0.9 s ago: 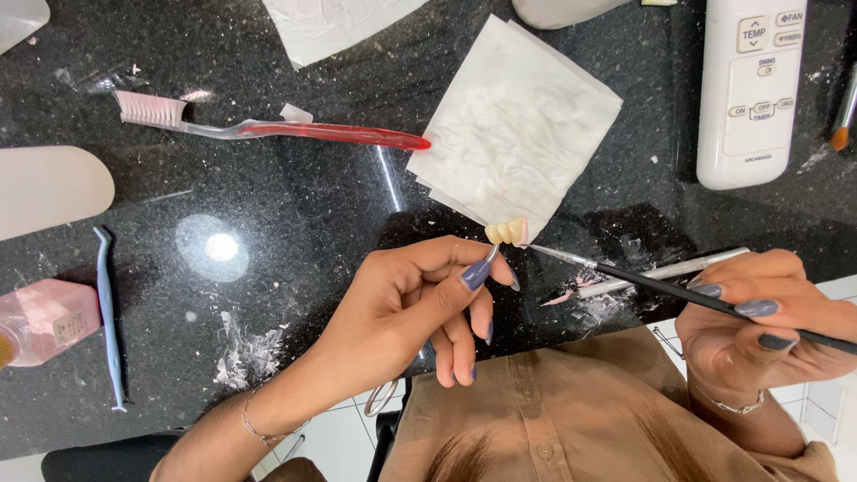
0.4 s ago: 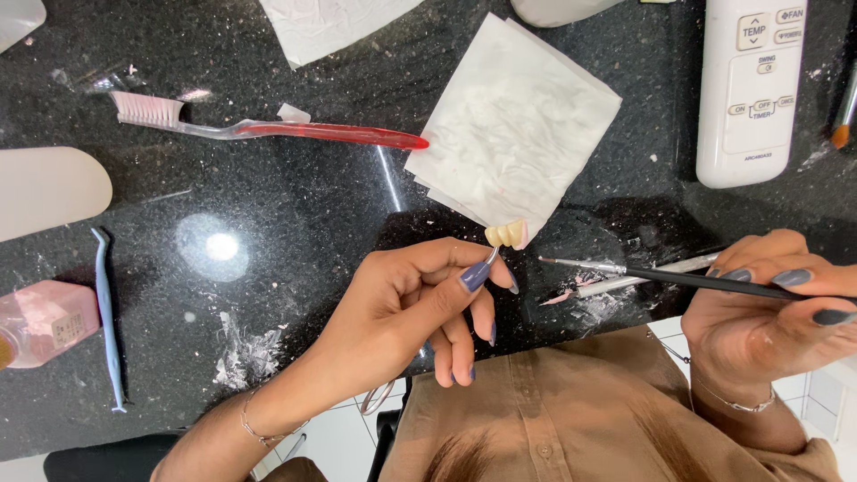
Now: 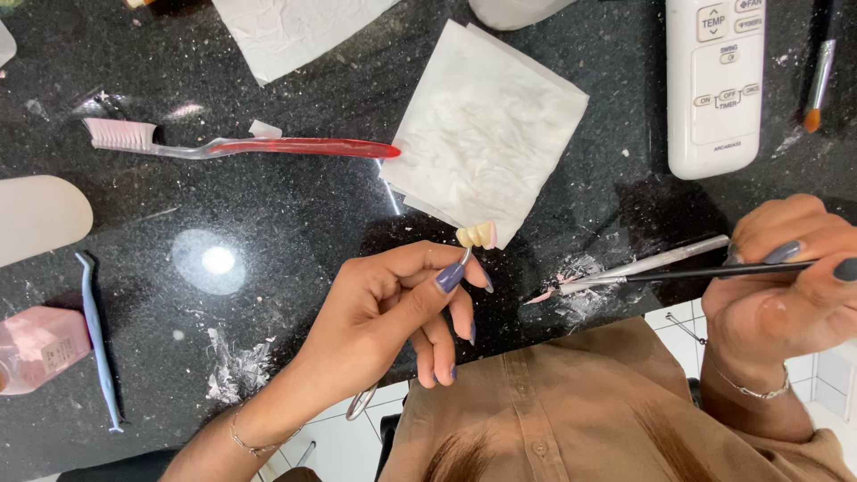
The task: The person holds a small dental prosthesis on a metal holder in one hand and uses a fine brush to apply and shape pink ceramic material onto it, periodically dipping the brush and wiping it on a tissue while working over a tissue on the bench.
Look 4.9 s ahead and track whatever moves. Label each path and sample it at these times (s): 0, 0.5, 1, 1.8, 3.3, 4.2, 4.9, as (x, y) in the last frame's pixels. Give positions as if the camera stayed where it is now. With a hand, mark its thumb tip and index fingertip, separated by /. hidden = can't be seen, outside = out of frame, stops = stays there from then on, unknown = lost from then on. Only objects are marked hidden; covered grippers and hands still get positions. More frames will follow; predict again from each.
dental prosthesis on metal holder: (475, 238) (471, 237) (472, 237) (494, 251) (491, 239) stops
fine black-handled brush: (707, 273) (701, 267) (701, 260) (671, 271) (646, 328) (654, 327) (657, 327)
left hand: (447, 274)/(481, 282) (444, 274)/(475, 282) (447, 273)/(478, 282) (462, 285)/(491, 299) (463, 279)/(489, 302) stops
right hand: (837, 267)/(775, 265) (820, 257)/(765, 262) (821, 230)/(763, 251) (793, 288)/(741, 275) (676, 364)/(691, 348) (681, 364)/(695, 344) (673, 358)/(700, 347)

